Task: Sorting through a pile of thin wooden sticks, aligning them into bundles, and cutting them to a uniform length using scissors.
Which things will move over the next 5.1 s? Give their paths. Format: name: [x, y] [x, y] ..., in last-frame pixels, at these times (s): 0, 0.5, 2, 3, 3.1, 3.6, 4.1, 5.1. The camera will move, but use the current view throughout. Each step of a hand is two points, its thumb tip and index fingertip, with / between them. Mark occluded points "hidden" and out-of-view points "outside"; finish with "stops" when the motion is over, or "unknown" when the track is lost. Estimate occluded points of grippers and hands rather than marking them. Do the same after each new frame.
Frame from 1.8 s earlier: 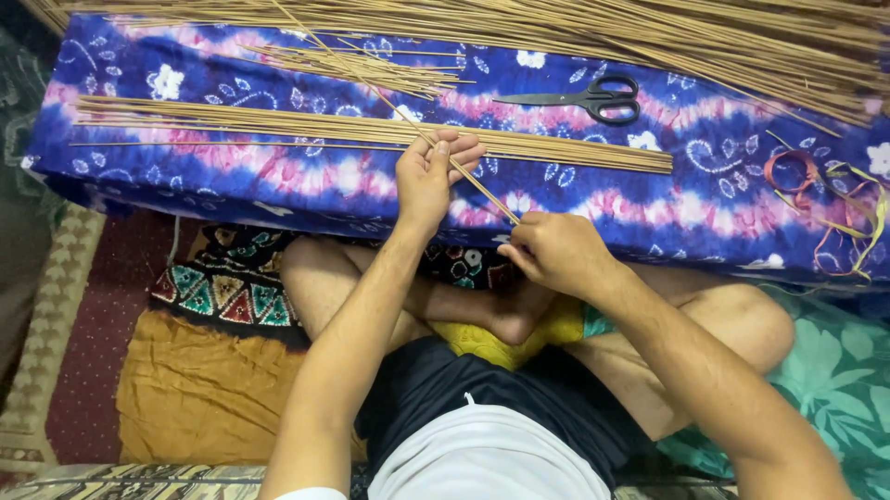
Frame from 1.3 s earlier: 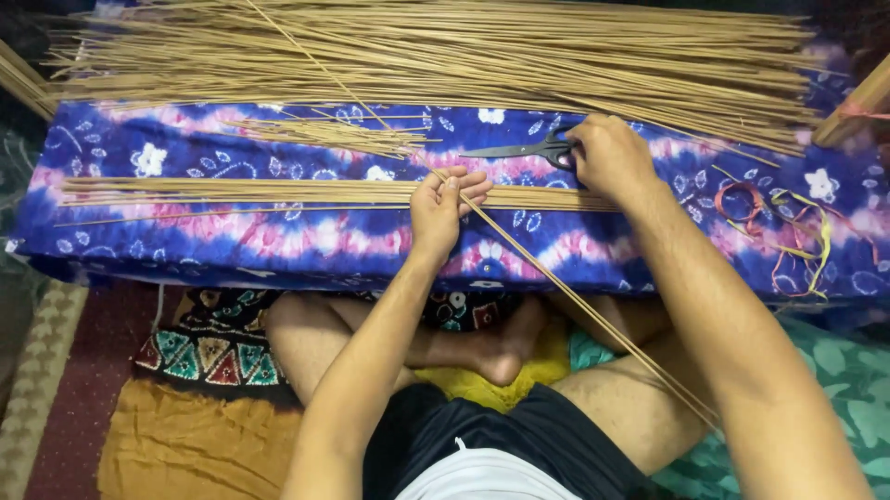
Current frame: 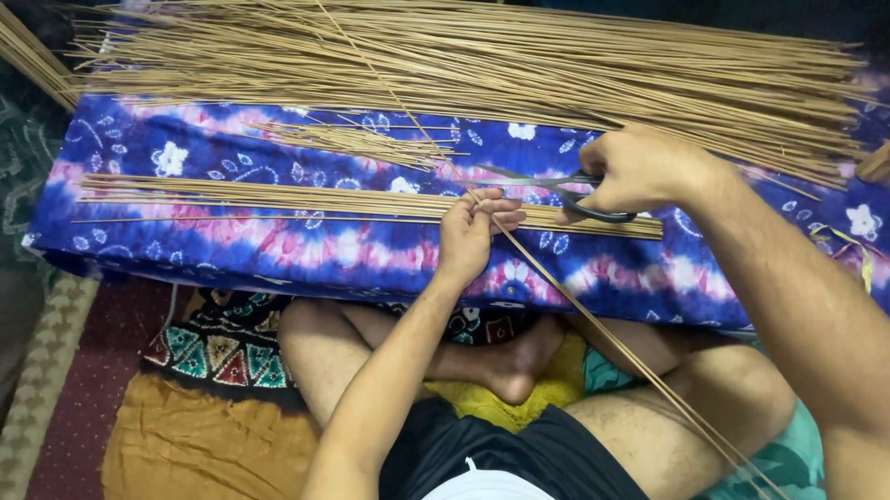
black-handled scissors: [553, 185] [519, 189] [577, 157] stops
pair of thin wooden sticks: [598, 326] [598, 326] [623, 347] [677, 316] [692, 319] [701, 291] [672, 284] [510, 232]
left hand: [487, 200]/[500, 193] [489, 207]/[505, 196] [486, 202]/[502, 195] [459, 172]/[405, 138] [518, 213]/[526, 185] [484, 227]/[484, 227] [534, 249]/[533, 248] [478, 234]/[477, 231]
right hand: [560, 219]/[602, 197] [530, 221]/[562, 191] [602, 182]/[607, 164] [559, 242]/[557, 257] [554, 244]/[553, 259] [592, 256]/[591, 270] [560, 254]/[553, 260] [617, 251]/[611, 255]

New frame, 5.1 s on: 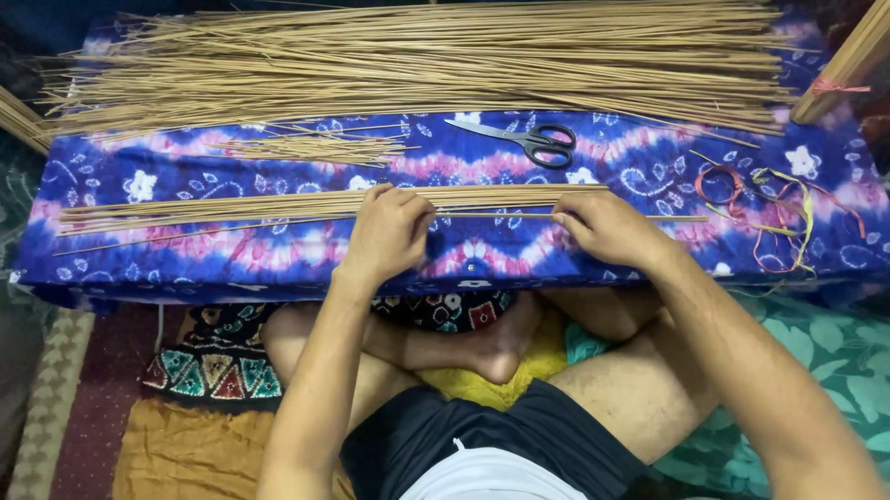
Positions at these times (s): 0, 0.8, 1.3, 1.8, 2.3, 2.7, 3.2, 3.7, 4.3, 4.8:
pair of thin wooden sticks: [459, 214] [348, 193] hidden hidden hidden hidden hidden hidden hidden hidden
left hand: [431, 220]/[429, 218] [445, 194]/[445, 193] [442, 194]/[439, 192] [440, 194]/[436, 190] [438, 194]/[434, 190] [440, 196]/[443, 185] [440, 195]/[444, 189] [440, 193]/[443, 187] [435, 90]/[433, 89] [438, 71]/[438, 81]
right hand: [558, 218]/[556, 224] [619, 193]/[615, 183] [617, 194]/[616, 183] [612, 190]/[618, 179] [609, 191]/[610, 182] [626, 192]/[619, 180] [625, 195]/[615, 183] [625, 196]/[612, 183] [527, 117]/[526, 108] [524, 112]/[527, 104]

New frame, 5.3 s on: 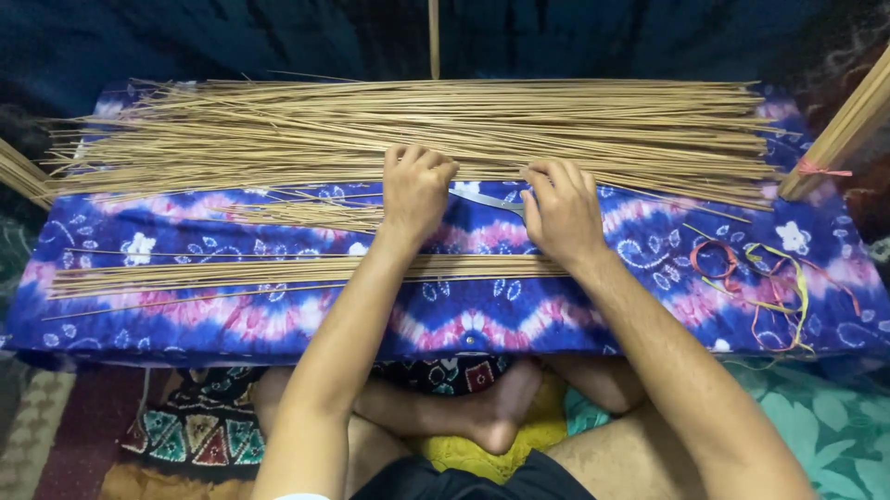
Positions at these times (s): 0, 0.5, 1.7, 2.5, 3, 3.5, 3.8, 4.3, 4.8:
pair of thin wooden sticks: [480, 176] [427, 242] [351, 265] [340, 267] [339, 267] [339, 268] [337, 269] [341, 271] [343, 288]
left hand: [451, 165]/[457, 171] [403, 246]/[414, 247] [484, 267]/[491, 271] [470, 262]/[470, 256] [467, 273]/[468, 261] [464, 281]/[463, 273] [463, 275]/[465, 271] [465, 267]/[467, 260] [468, 277]/[474, 276]
right hand: [524, 193]/[524, 176] [552, 231]/[549, 224] [554, 276]/[551, 267] [600, 259]/[600, 253] [598, 260]/[598, 256] [597, 265]/[598, 262] [598, 267]/[598, 262] [606, 267]/[605, 262] [614, 259]/[623, 243]

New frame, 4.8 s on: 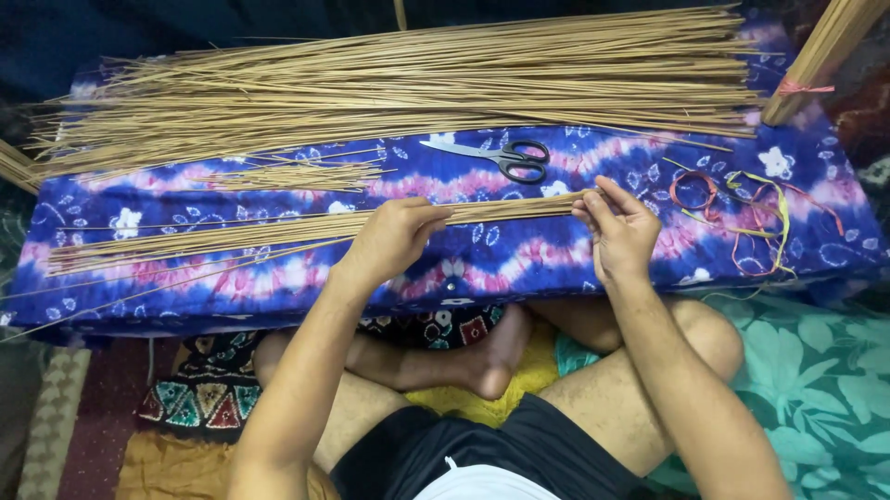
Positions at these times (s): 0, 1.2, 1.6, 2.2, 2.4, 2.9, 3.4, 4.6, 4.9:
pair of thin wooden sticks: [320, 243] [329, 252] [364, 234] [459, 236] [486, 238] [580, 252] [621, 289] [529, 269] [521, 281]
left hand: [440, 223]/[446, 222] [475, 240]/[472, 245] [430, 238]/[427, 235] [428, 242]/[420, 237] [418, 238]/[414, 240] [440, 243]/[432, 241] [468, 251]/[466, 235] [428, 227]/[423, 213] [439, 207]/[448, 181]
right hand: [589, 197]/[598, 180] [508, 252]/[495, 237] [545, 245]/[535, 235] [543, 251]/[532, 245] [537, 253]/[530, 248] [540, 260]/[526, 251] [507, 280]/[484, 250] [528, 265]/[493, 250] [513, 275]/[475, 255]

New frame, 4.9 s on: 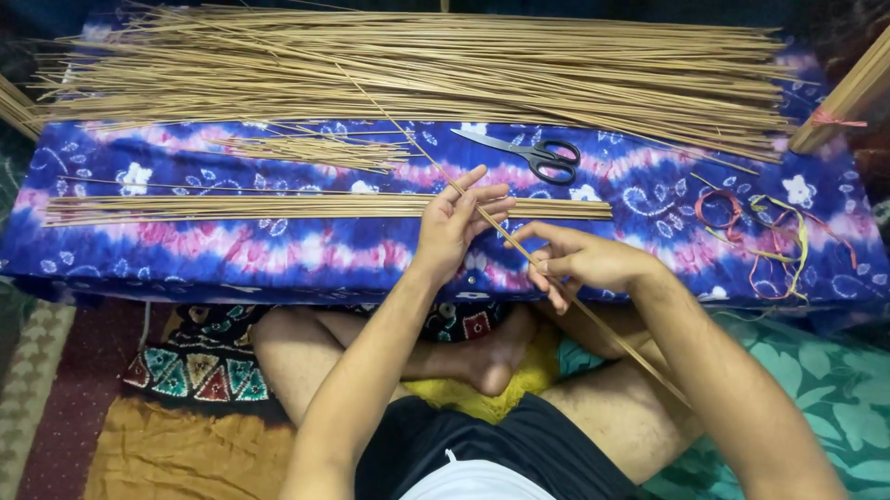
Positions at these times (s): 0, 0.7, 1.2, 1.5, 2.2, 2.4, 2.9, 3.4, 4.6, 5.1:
black-handled scissors: [530, 154] [528, 152] [537, 167] [527, 166] [495, 183] [492, 183] [489, 181] [508, 152] [528, 158] [528, 158]
pair of thin wooden sticks: [549, 276] [555, 296] [568, 310] [568, 312] [569, 312] [566, 310] [572, 319] [590, 340] [633, 278] [646, 274]
left hand: [474, 193]/[483, 168] [464, 203]/[477, 193] [463, 203]/[475, 192] [463, 203]/[476, 192] [464, 209]/[480, 195] [466, 210]/[481, 195] [464, 207]/[481, 197] [467, 201]/[482, 197] [374, 161]/[374, 143] [487, 228]/[483, 235]
right hand: [543, 270]/[505, 246] [556, 163]/[555, 148] [562, 183]/[562, 170] [531, 204]/[565, 187] [508, 206]/[533, 183] [504, 197]/[529, 176] [510, 202]/[530, 179] [515, 181]/[559, 160] [534, 235]/[531, 250] [519, 239]/[513, 240]

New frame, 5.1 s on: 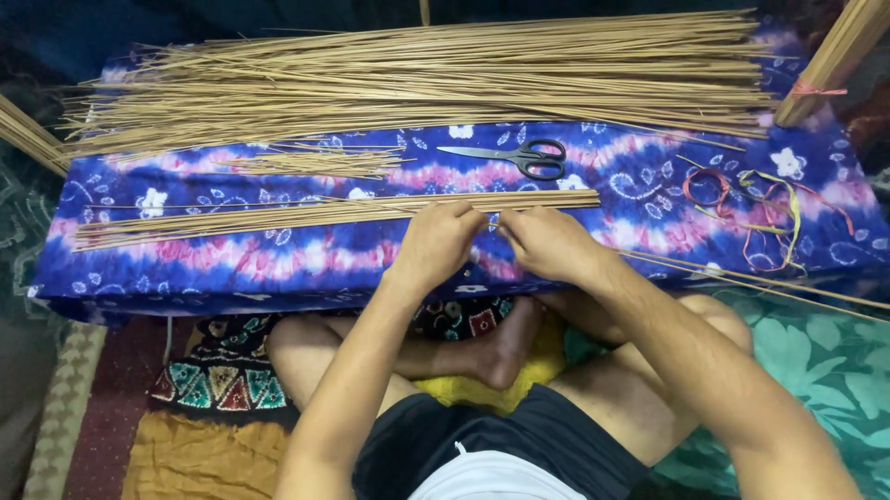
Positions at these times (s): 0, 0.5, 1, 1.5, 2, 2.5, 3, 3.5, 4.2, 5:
pair of thin wooden sticks: [633, 254] [591, 232] [527, 218] [392, 215] [347, 211] hidden hidden hidden hidden hidden
left hand: [478, 224]/[475, 230] [461, 234]/[461, 225] [424, 221]/[423, 222] [448, 218]/[448, 220] [440, 196]/[439, 197] [437, 195]/[436, 195] [437, 201]/[433, 195] [435, 204]/[429, 201] [438, 202]/[438, 191] [438, 201]/[437, 194]
right hand: [507, 230]/[502, 232] [526, 232]/[525, 236] [559, 227]/[558, 225] [549, 215]/[543, 215] [607, 187]/[613, 174] [605, 188]/[602, 178] [603, 192]/[601, 181] [600, 194]/[600, 186] [608, 192]/[605, 180] [607, 196]/[606, 183]

